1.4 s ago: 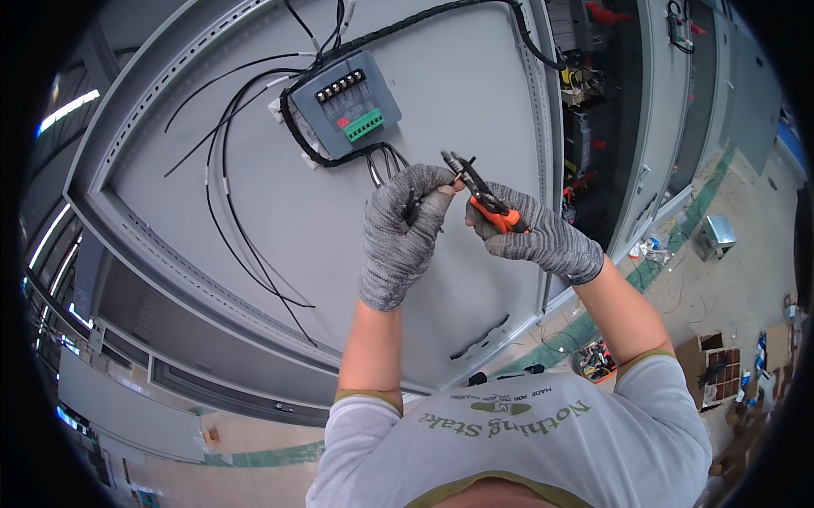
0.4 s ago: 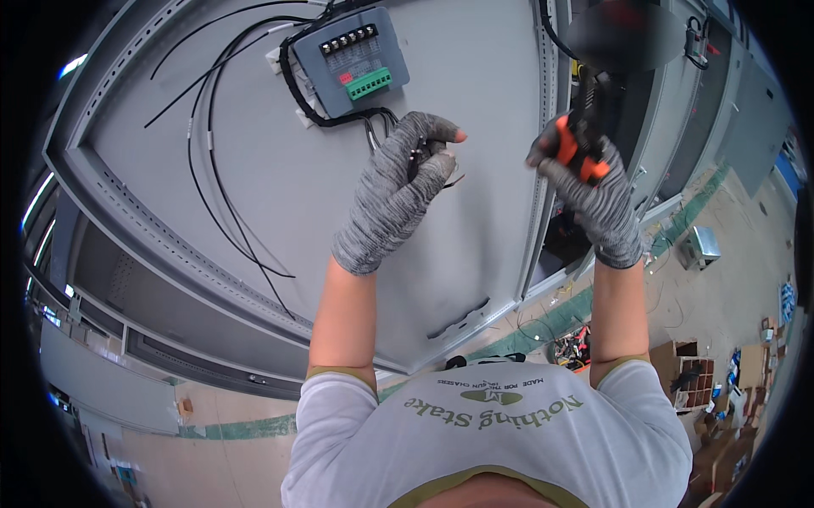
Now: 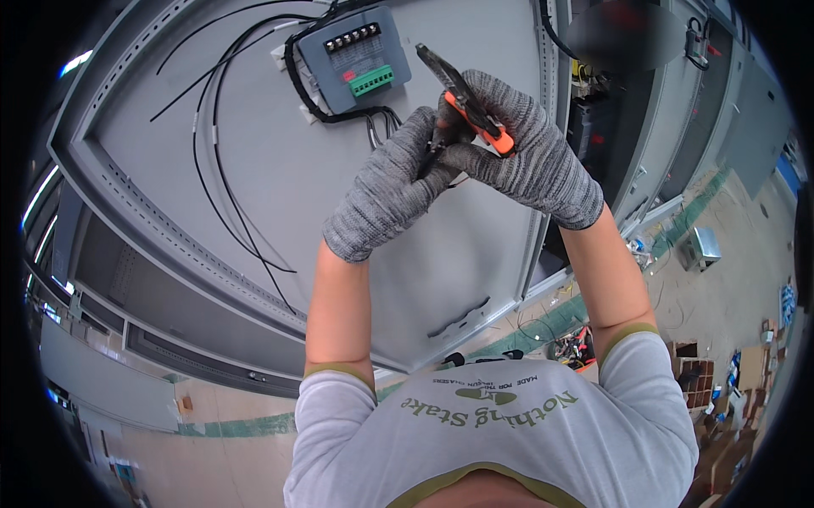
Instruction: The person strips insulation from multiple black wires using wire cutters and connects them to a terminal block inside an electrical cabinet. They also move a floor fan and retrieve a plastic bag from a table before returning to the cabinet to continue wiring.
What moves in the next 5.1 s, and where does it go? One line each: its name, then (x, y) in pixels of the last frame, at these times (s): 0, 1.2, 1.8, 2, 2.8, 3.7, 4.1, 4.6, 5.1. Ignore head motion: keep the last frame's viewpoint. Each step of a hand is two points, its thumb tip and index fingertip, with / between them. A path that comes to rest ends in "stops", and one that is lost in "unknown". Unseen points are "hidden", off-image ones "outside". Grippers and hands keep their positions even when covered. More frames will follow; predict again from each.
orange-handled wire strippers: (473, 108) (478, 152) (510, 78) (500, 107) (468, 159) (469, 171) (654, 120) (499, 127) (534, 101)
bundle of black wires: (422, 152) (403, 146) (419, 151) (408, 148) (402, 157) (396, 160) (399, 167) (426, 141) (425, 141)
left hand: (455, 164)/(451, 129) (436, 147)/(430, 139) (450, 155)/(449, 152) (439, 151)/(437, 144) (431, 165)/(419, 143) (432, 162)/(427, 148) (427, 156)/(428, 153) (454, 148)/(447, 149) (453, 146)/(449, 149)
right hand: (452, 159)/(448, 92) (493, 174)/(499, 125) (467, 132)/(468, 109) (471, 148)/(475, 115) (494, 185)/(495, 129) (477, 202)/(480, 154) (619, 123)/(613, 108) (481, 146)/(478, 86) (502, 138)/(503, 79)

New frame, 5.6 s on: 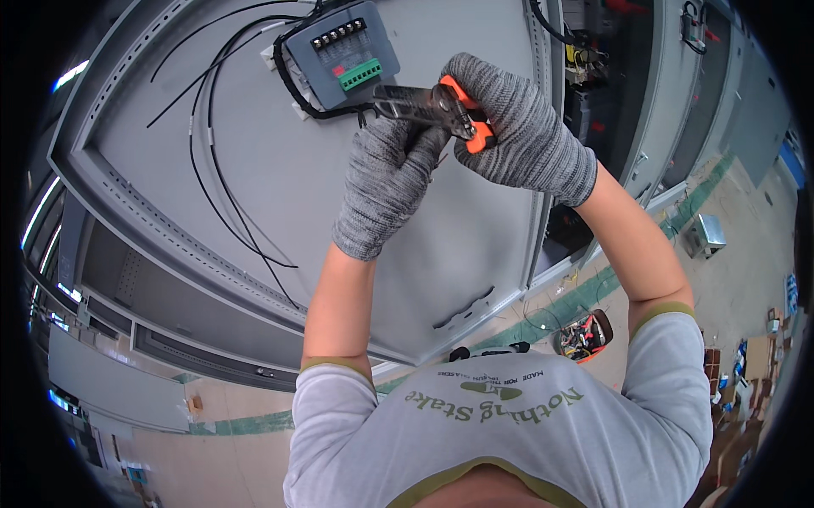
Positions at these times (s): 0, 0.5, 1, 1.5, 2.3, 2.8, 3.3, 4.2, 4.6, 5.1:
orange-handled wire strippers: (445, 109) (474, 103) (586, 59) (450, 70) (491, 50) (512, 74) (487, 152) (477, 151) (478, 153) (490, 155)
bundle of black wires: (410, 135) (380, 119) (390, 122) (407, 128) (429, 113) (435, 119) (425, 123) (419, 134) (423, 134) (428, 130)
left hand: (438, 133)/(441, 120) (460, 129)/(456, 119) (433, 117)/(441, 105) (452, 140)/(416, 72) (448, 125)/(438, 120) (451, 124)/(444, 124) (452, 123)/(445, 118) (447, 135)/(441, 125) (449, 135)/(444, 131) (456, 132)/(453, 120)
right hand: (456, 138)/(446, 70) (474, 131)/(478, 65) (536, 92)/(539, 67) (425, 129)/(429, 55) (451, 100)/(454, 63) (473, 113)/(480, 84) (496, 178)/(509, 144) (491, 179)/(509, 143) (489, 184)/(507, 149) (488, 195)/(490, 166)

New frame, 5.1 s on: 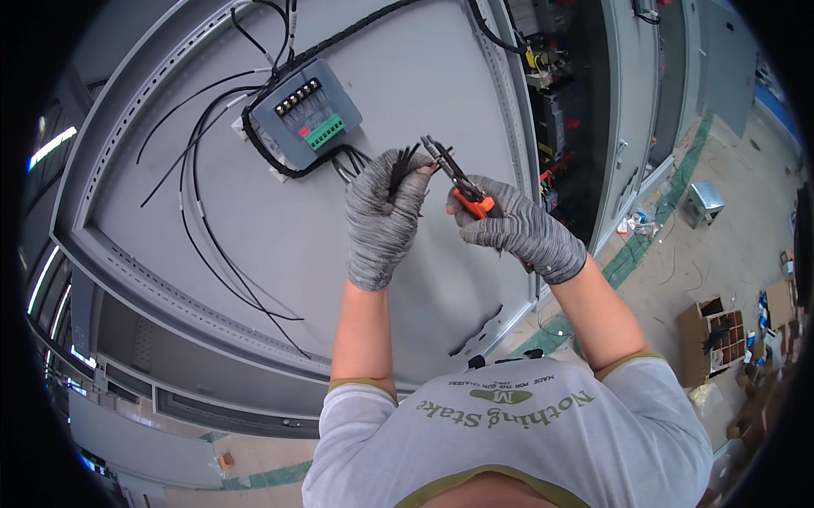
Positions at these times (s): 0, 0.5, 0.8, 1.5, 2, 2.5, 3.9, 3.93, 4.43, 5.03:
orange-handled wire strippers: (462, 183) (416, 166) (500, 110) (404, 133) (491, 140) (602, 312) (757, 274) (757, 268) (766, 226) (787, 172)
bundle of black wires: (398, 171) (347, 171) (376, 177) (347, 167) (371, 167) (378, 205) hidden hidden hidden hidden
left hand: (423, 168)/(420, 158) (397, 180)/(394, 158) (400, 173)/(406, 171) (398, 181)/(397, 158) (397, 171)/(402, 171) (349, 257)/(319, 179) (772, 162)/(776, 158) (770, 157)/(773, 153) (768, 132)/(770, 129) (767, 112)/(766, 111)
right hand: (466, 222)/(464, 193) (428, 177)/(426, 147) (489, 131)/(494, 107) (410, 165)/(418, 121) (487, 166)/(495, 135) (596, 327)/(605, 309) (752, 275)/(755, 274) (753, 267)/(756, 267) (762, 224)/(763, 227) (786, 173)/(787, 174)

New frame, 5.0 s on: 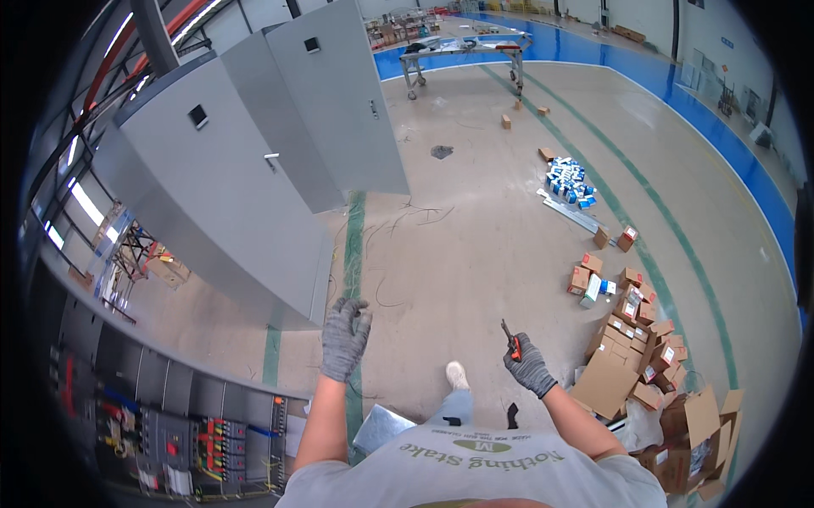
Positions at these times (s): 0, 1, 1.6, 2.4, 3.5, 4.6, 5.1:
orange-handled wire strippers: (513, 343) (494, 141) (471, 123) (418, 92) (385, 89) (357, 103) (318, 101)
grey cabinet door with wired meter: (337, 102) (339, 114) (297, 130) (322, 108) (333, 82) (351, 52) (321, 85)
left hand: (367, 316)/(364, 308) (380, 107)/(375, 107) (373, 117)/(370, 119) (379, 88)/(378, 90) (345, 86)/(348, 86) (391, 66)/(401, 65) (366, 97)/(371, 102)
right hand: (507, 356)/(514, 345) (494, 146)/(495, 142) (470, 126)/(471, 124) (419, 93)/(416, 91) (387, 89)/(384, 90) (361, 103)/(357, 104) (322, 103)/(318, 103)

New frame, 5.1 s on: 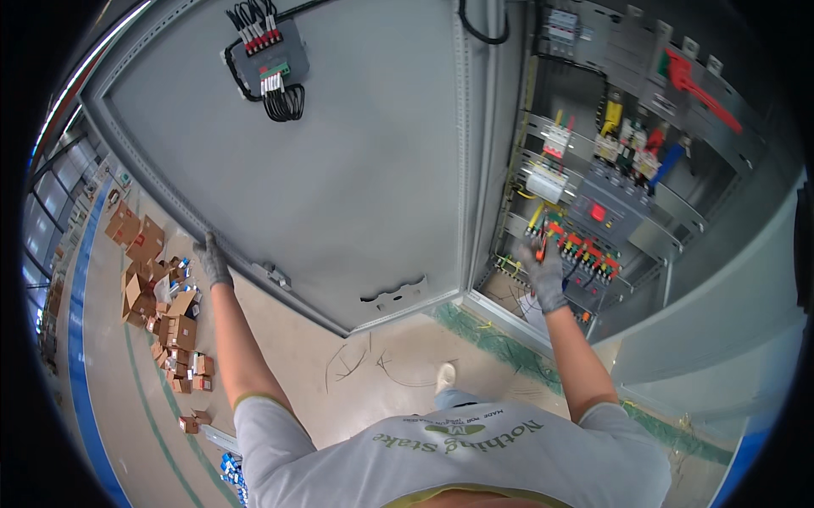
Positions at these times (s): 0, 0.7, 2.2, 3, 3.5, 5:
orange-handled wire strippers: (542, 245) (531, 151) (530, 160) (533, 160) (514, 243) (503, 500)
grey cabinet door with wired meter: (318, 165) (403, 98) (425, 120) (410, 155) (395, 149) hidden
left hand: (210, 230)/(205, 232) (280, 114)/(275, 121) (315, 82)/(315, 87) (297, 92)/(303, 93) (297, 105)/(305, 106) (491, 380)/(492, 373)
right hand: (522, 250)/(535, 243) (512, 136)/(543, 145) (514, 141)/(544, 148) (520, 141)/(538, 148) (502, 228)/(513, 237) (492, 497)/(494, 501)

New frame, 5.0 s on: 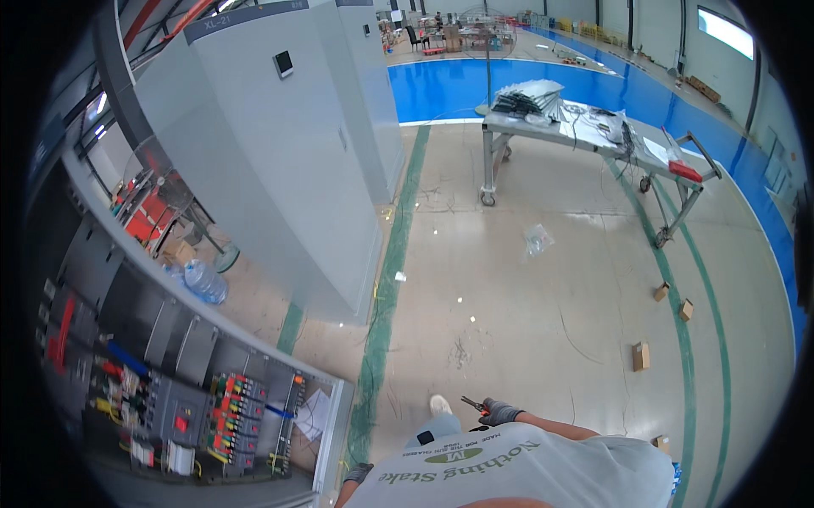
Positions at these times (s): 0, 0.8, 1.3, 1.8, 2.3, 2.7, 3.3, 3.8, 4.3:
orange-handled wire strippers: (478, 406) (501, 219) (462, 159) (456, 119) (456, 90) (469, 70) (463, 80) (475, 76) (495, 86)
left hand: (375, 465)/(370, 464) (405, 119)/(399, 116) unknown
right hand: (478, 421)/(485, 411) (495, 225)/(503, 223) (459, 162)/(464, 159) (453, 121)/(458, 121) (449, 92)/(453, 93) (462, 69)/(467, 72) (515, 51)/(514, 52) (518, 36)/(518, 39) (487, 33)/(488, 35)

